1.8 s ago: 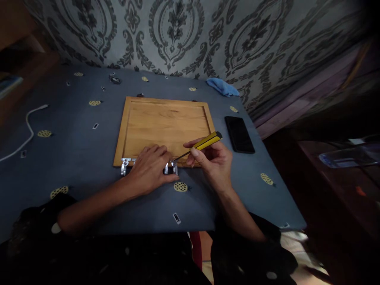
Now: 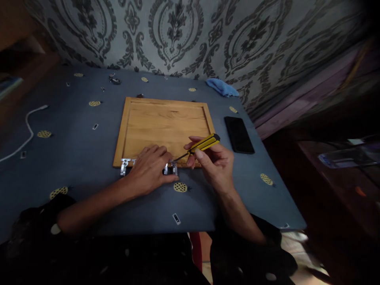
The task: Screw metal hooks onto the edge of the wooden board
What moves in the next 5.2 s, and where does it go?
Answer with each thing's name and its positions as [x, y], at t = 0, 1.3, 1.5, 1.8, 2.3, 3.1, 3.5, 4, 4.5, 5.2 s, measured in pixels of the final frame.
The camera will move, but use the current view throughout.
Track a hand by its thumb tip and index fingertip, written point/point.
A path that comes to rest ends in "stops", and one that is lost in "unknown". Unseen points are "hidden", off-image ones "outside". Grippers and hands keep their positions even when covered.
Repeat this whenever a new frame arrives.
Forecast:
yellow and black screwdriver: [199, 146] [198, 145] [199, 148] [197, 145] [197, 143] [198, 142] [183, 138] [191, 139] stops
right hand: [193, 150]/[190, 139] [195, 149]/[190, 138] [191, 150]/[193, 148] [190, 150]/[189, 141] [184, 148]/[197, 147] [191, 145]/[189, 135] [176, 141]/[179, 141] [180, 144]/[184, 142] [185, 140]/[181, 134] [182, 142]/[181, 138]

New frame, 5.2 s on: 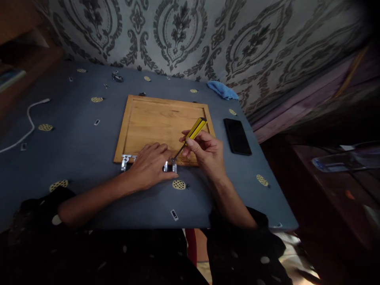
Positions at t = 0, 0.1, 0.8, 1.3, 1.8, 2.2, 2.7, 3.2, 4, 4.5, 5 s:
right hand: [183, 139]/[182, 136] [182, 141]/[186, 139] [187, 137]/[185, 132] [187, 135]/[185, 131] [192, 137]/[194, 136] [186, 139]/[190, 138] [187, 141]/[185, 135] [190, 140]/[185, 133] [187, 142]/[190, 141] [191, 141]/[190, 138] [194, 141]/[191, 137]

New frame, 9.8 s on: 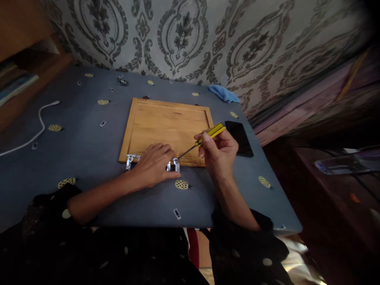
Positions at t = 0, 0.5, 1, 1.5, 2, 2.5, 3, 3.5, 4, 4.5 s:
yellow and black screwdriver: [204, 139] [200, 140] [198, 140] [198, 140] [196, 137] [197, 137] stops
right hand: [202, 133]/[203, 135] [196, 136]/[198, 138] [195, 139]/[193, 134] [196, 140]/[193, 133] [192, 135]/[189, 132] [195, 137]/[192, 132] [193, 136]/[194, 138] [193, 138]/[193, 136] [194, 139]/[194, 134] [199, 138]/[193, 130]

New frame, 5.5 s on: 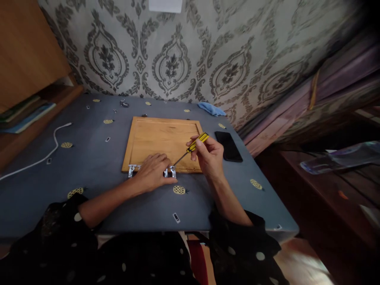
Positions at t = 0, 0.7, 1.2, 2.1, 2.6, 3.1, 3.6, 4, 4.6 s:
yellow and black screwdriver: [192, 146] [191, 147] [190, 149] [192, 149] [192, 149] [187, 153] [185, 147] stops
right hand: [194, 139]/[190, 139] [190, 143]/[187, 143] [188, 145]/[187, 144] [194, 143]/[192, 143] [194, 141]/[192, 143] [181, 151]/[186, 153] [180, 148]/[179, 146] [176, 145]/[180, 146] [178, 145]/[181, 146]

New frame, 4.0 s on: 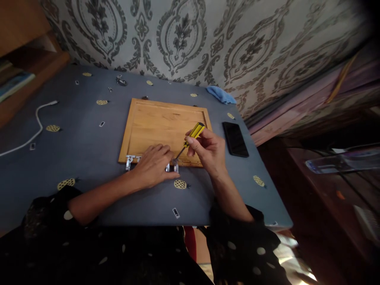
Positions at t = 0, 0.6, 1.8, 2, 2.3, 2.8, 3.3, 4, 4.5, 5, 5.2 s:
right hand: [183, 139]/[186, 138] [185, 138]/[188, 139] [188, 143]/[187, 140] [187, 143]/[183, 139] [186, 141]/[182, 136] [185, 138]/[182, 137] [185, 140]/[182, 138] [185, 141]/[186, 141] [194, 140]/[196, 143] [192, 141]/[194, 143] [189, 142]/[192, 144]

